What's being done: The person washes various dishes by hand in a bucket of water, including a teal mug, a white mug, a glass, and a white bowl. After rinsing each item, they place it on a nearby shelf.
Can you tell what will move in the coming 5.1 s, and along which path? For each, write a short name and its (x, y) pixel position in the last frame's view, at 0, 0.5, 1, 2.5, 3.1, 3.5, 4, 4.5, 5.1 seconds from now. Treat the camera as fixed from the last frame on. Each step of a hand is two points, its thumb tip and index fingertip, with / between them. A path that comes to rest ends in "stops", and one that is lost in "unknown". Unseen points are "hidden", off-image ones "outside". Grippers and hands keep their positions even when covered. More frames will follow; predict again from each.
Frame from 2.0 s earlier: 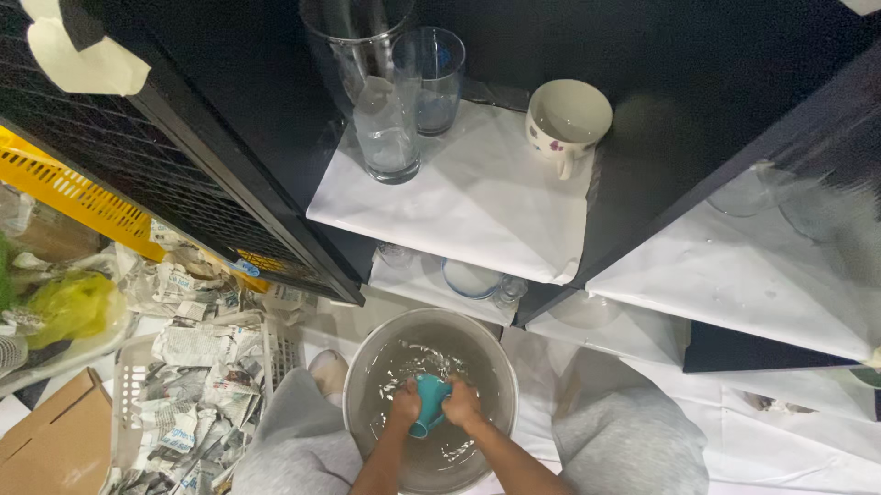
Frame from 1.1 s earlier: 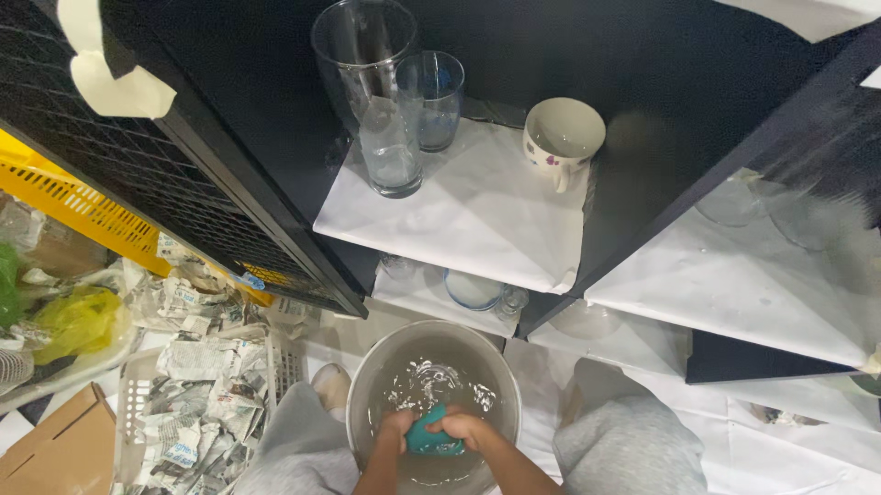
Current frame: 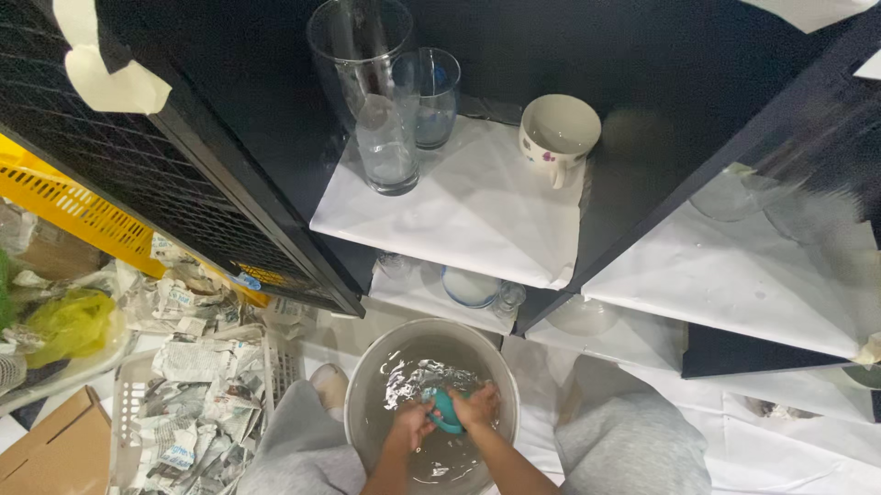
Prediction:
teal mug: (443, 410) (436, 401) (441, 404) (442, 414) (433, 417) (440, 421) (435, 422) (447, 419) (445, 387)
left hand: (436, 396)/(437, 394) (415, 375)/(420, 403) (423, 377)/(421, 403) (444, 399)/(447, 402) (415, 395)/(412, 388) (423, 387)/(431, 408) (419, 392)/(426, 393) (433, 401)/(443, 405) (450, 411)/(444, 400)
right hand: (450, 384)/(491, 372) (431, 403)/(449, 384) (451, 384)/(449, 390) (448, 380)/(464, 392) (430, 395)/(434, 406) (431, 400)/(430, 410) (431, 398)/(425, 409) (451, 392)/(463, 407) (437, 398)/(453, 398)

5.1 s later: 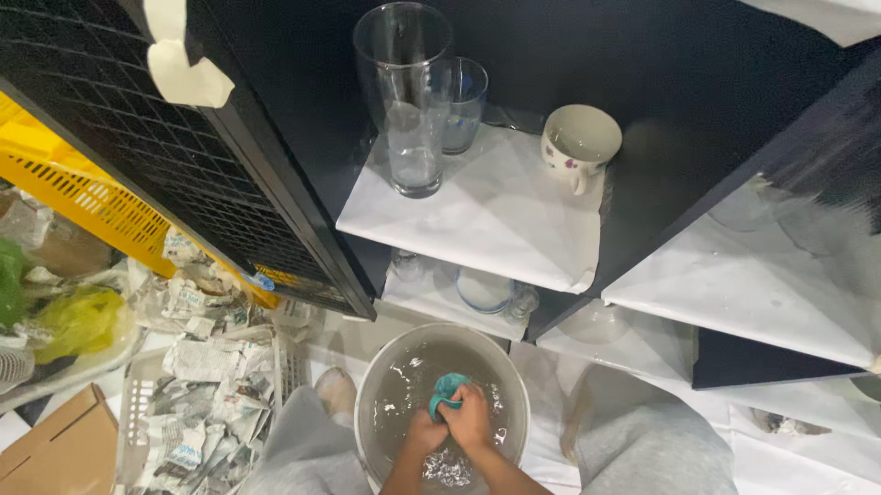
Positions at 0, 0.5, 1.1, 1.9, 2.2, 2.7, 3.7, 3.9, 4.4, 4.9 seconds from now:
teal mug: (449, 393) (459, 412) (453, 419) (432, 422) (437, 426) (455, 429) (452, 431) (448, 416) (457, 420) (449, 430)
left hand: (454, 418)/(447, 407) (462, 426)/(438, 388) (447, 430)/(437, 389) (429, 419)/(440, 377) (434, 427)/(441, 369) (432, 451)/(421, 370) stops
right hand: (441, 405)/(458, 404) (452, 396)/(470, 385) (463, 383)/(467, 379) (450, 416)/(466, 429) (452, 416)/(461, 431) (464, 404)/(456, 419) (455, 403)/(456, 420) (454, 402)/(452, 421) (468, 390)/(464, 415) (447, 402)/(449, 417)

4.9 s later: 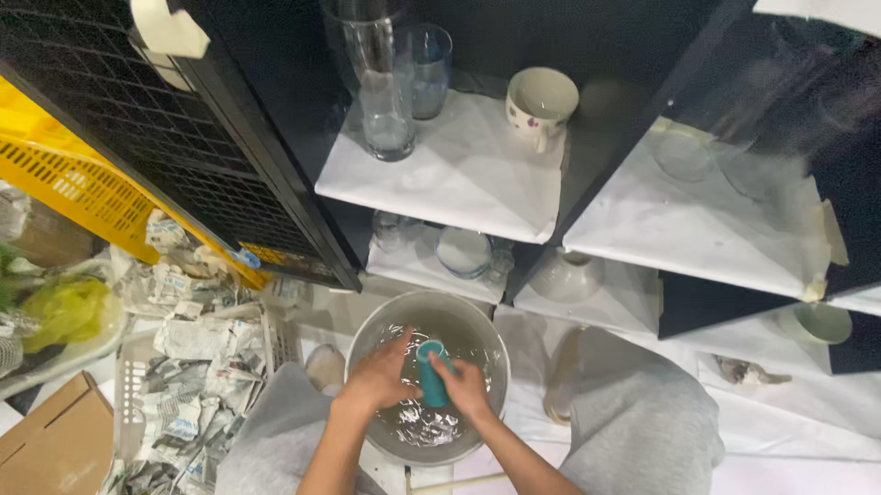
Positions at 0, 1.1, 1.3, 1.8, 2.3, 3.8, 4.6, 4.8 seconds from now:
teal mug: (434, 373) (431, 357) (424, 363) (436, 333) (469, 358) (652, 167) stops
white floral mug: (541, 104) (541, 104) (541, 104) (541, 104) (541, 104) (541, 104) (520, 144) (462, 231)
left hand: (419, 399)/(406, 324) (415, 394)/(397, 320) (420, 387)/(403, 316) (447, 354)/(434, 307) (444, 320)/(460, 346) (463, 373)/(454, 340) (450, 385)/(437, 346) (442, 382)/(431, 343)
right hand: (433, 357)/(436, 373) (443, 351)/(443, 367) (435, 355)/(437, 377) (455, 352)/(464, 340) (492, 394)/(495, 377) (483, 246)/(505, 195) (488, 179)/(488, 194) (470, 313)/(470, 311)

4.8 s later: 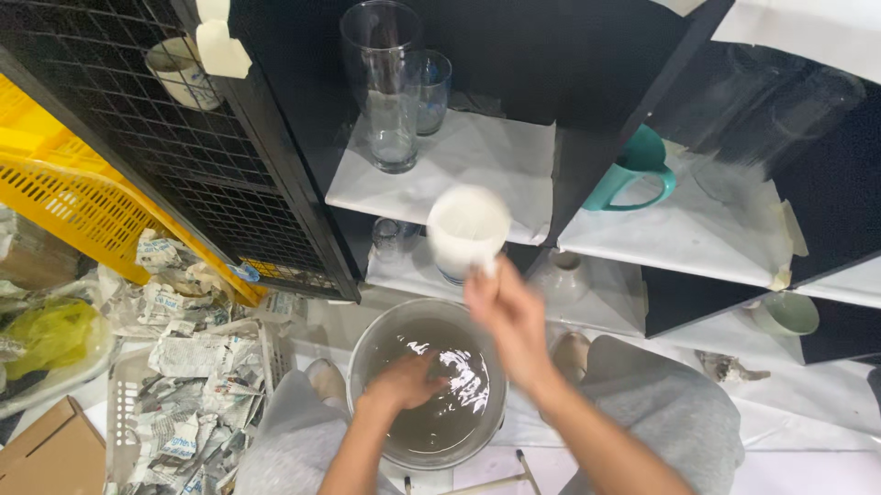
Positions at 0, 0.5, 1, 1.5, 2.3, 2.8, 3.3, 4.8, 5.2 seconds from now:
white floral mug: (468, 231) (446, 369) (438, 389) (433, 388) (421, 400) (431, 402) (426, 401) (433, 397) (440, 395)
left hand: (446, 381)/(434, 346) (416, 354)/(425, 352) (439, 373)/(441, 387) (441, 386)/(440, 386) (418, 374)/(422, 388) (434, 385)/(425, 391) (419, 396)/(412, 401) (434, 368)/(442, 386) (443, 366)/(441, 377)
right hand: (479, 303)/(478, 302) (430, 391)/(450, 404) (443, 373)/(443, 372) (438, 375)/(439, 370) (414, 404)/(410, 400) (431, 427)/(427, 416) (420, 422)/(423, 412) (435, 370)/(450, 371) (447, 361)/(444, 379)

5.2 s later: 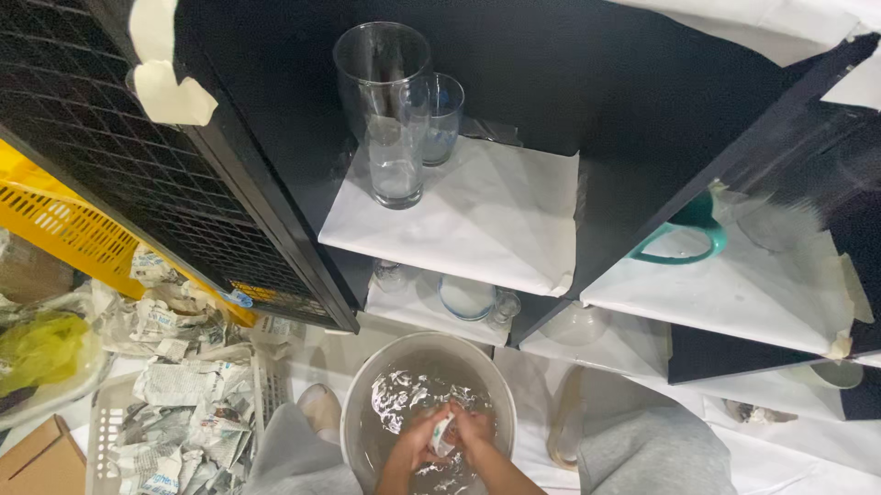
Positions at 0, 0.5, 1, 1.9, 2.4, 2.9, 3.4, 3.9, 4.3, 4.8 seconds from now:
white floral mug: (443, 433) (425, 430) (442, 433) (439, 439) (437, 416) (430, 426) (432, 422) (428, 405) (437, 398) (433, 415)
left hand: (447, 404)/(444, 412) (423, 396)/(440, 427) (438, 401)/(442, 428) (450, 422)/(448, 420) (436, 396)/(439, 399) (415, 399)/(422, 414) (431, 391)/(443, 414) (447, 406)/(424, 385) (448, 418)/(432, 373) (439, 452)/(437, 396)
right hand: (452, 397)/(447, 415) (414, 447)/(411, 441) (450, 400)/(451, 410) (444, 406)/(437, 420) (449, 390)/(443, 394) (436, 406)/(432, 412) (424, 445)/(421, 431) (428, 437)/(431, 413) (454, 414)/(458, 379) (447, 427)/(459, 397)

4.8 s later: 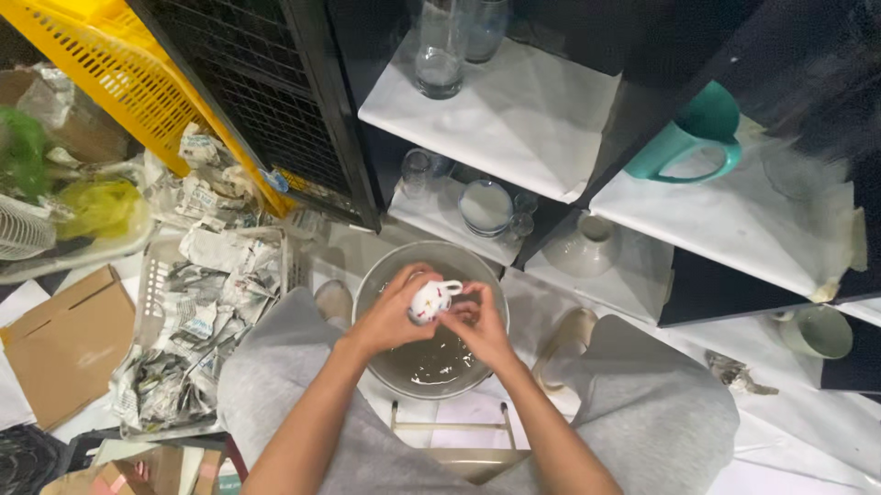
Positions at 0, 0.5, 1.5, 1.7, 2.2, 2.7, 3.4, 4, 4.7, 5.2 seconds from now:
white floral mug: (431, 301) (438, 307) (434, 309) (435, 306) (434, 311) (439, 295) (445, 256) (556, 103) (585, 64) (570, 59)
left hand: (431, 329)/(437, 282) (431, 342)/(456, 273) (408, 343)/(411, 271) (409, 346)/(410, 273) (412, 346)/(411, 275) (432, 337)/(437, 267) (455, 290)/(433, 236) (457, 294)/(436, 224) (448, 301)/(444, 239) (440, 309)/(441, 252)
right hand: (441, 316)/(457, 294) (461, 303)/(464, 327) (444, 320)/(443, 333) (451, 312)/(438, 328) (450, 318)/(445, 339) (441, 319)/(448, 321) (459, 302)/(453, 290) (520, 154)/(530, 133) (511, 116)/(581, 79) (423, 68)/outside

